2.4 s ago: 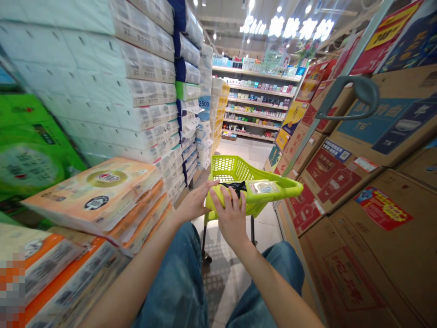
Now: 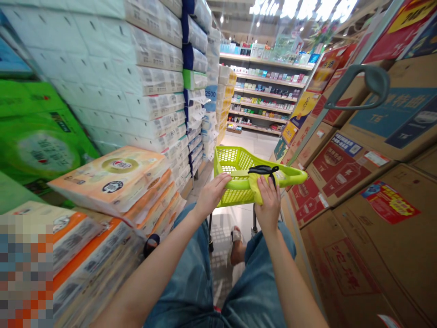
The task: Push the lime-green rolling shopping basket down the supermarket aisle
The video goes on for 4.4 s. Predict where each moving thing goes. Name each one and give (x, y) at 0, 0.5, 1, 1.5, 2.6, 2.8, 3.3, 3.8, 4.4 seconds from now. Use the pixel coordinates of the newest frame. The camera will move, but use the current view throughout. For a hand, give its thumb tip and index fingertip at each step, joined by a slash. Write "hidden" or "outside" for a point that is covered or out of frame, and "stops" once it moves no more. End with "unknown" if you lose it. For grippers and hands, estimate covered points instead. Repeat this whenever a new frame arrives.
lime-green shopping cart: (246, 175) (248, 174) (248, 176) (249, 176) (239, 181) (236, 181) (236, 184) stops
yellow and black cleaning cloth: (263, 180) (262, 179) (262, 182) (258, 183) (257, 189) (241, 190) (263, 190) (255, 191) (250, 191)
left hand: (225, 188)/(234, 178) (225, 187)/(233, 177) (225, 188)/(233, 178) (221, 190)/(228, 180) (213, 197)/(220, 182) (211, 199)/(219, 181) stops
right hand: (261, 196)/(257, 178) (260, 195)/(256, 178) (260, 197)/(255, 179) (256, 201)/(252, 182) (252, 210)/(249, 187) (236, 209)/(234, 187) (253, 209)/(254, 186) (251, 211)/(248, 189) (247, 210)/(243, 188)

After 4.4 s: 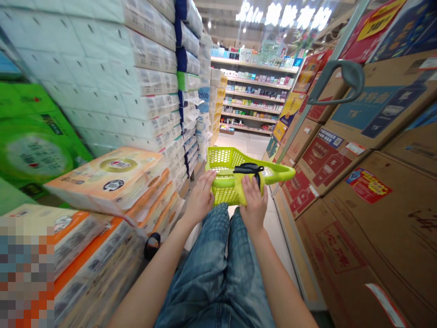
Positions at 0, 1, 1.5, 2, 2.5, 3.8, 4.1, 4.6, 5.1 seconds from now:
yellow and black cleaning cloth: (249, 180) (227, 181) (247, 179) (259, 179) (236, 182) (227, 183) (256, 178) (242, 181) (227, 182)
right hand: (247, 198)/(242, 178) (225, 198)/(220, 179) (240, 198)/(239, 176) (252, 198)/(252, 177) (236, 203)/(228, 183) (226, 201)/(218, 182) (251, 198)/(248, 176) (243, 200)/(235, 180) (226, 200)/(218, 181)

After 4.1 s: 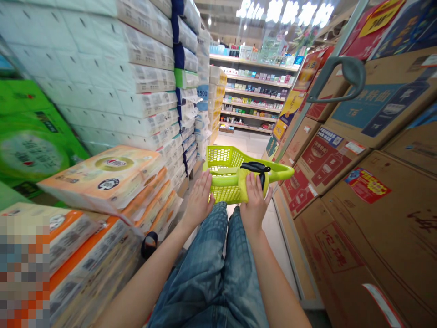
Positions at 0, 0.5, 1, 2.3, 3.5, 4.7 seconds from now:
yellow and black cleaning cloth: (253, 178) (239, 180) (224, 182) (223, 181) (232, 183) (236, 183)
right hand: (248, 198)/(245, 175) (240, 200)/(231, 179) (222, 200)/(214, 181) (221, 199)/(216, 179) (229, 200)/(224, 180) (232, 202)/(228, 182)

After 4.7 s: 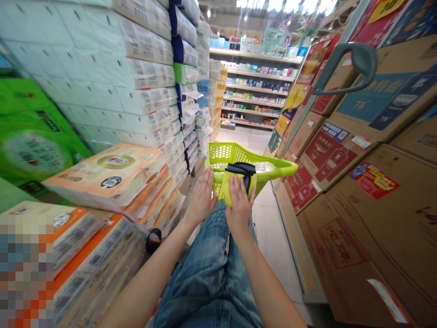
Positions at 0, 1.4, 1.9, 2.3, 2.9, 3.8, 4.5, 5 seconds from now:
yellow and black cleaning cloth: (239, 179) (227, 181) (225, 179) (256, 174) (246, 175) (226, 177) (239, 175) (228, 177)
right hand: (234, 199)/(230, 179) (228, 201)/(219, 182) (222, 197)/(216, 177) (249, 194)/(249, 170) (241, 192)/(235, 171) (229, 195)/(217, 174) (240, 194)/(230, 173) (231, 195)/(220, 176)

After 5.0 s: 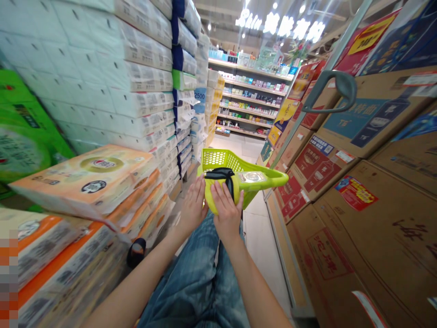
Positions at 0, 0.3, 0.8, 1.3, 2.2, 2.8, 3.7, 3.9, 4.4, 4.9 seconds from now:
yellow and black cleaning cloth: (221, 186) (240, 183) (239, 184) (243, 183) (220, 187) (225, 186) (239, 188) (267, 184) (247, 185) (243, 186)
left hand: (206, 199)/(205, 180) (207, 198)/(206, 180) (209, 198)/(205, 180) (208, 198)/(205, 180) (204, 198)/(204, 181) (203, 199)/(205, 180) (215, 202)/(220, 180) (223, 201)/(230, 179) stops
right hand: (223, 205)/(213, 185) (233, 202)/(228, 180) (235, 202)/(229, 181) (238, 203)/(232, 180) (222, 206)/(211, 186) (226, 205)/(217, 185) (240, 207)/(232, 187) (260, 201)/(262, 182) (242, 200)/(242, 184) (238, 204)/(237, 185)

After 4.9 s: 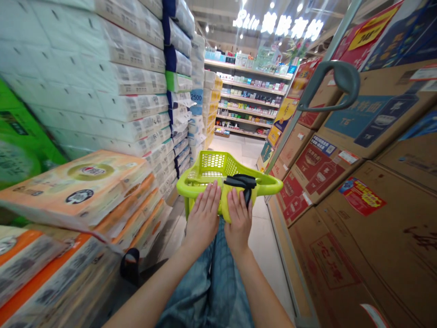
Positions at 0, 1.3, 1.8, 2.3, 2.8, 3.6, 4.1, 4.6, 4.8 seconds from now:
yellow and black cleaning cloth: (238, 193) (248, 190) (236, 194) (237, 194) (244, 192) (255, 191) (240, 194) (238, 195) (258, 193)
right hand: (234, 212)/(232, 192) (243, 209)/(242, 190) (233, 212)/(231, 194) (233, 212)/(229, 194) (239, 210)/(239, 192) (247, 210)/(248, 191) (236, 213)/(232, 195) (233, 213)/(232, 195) (250, 210)/(251, 193)

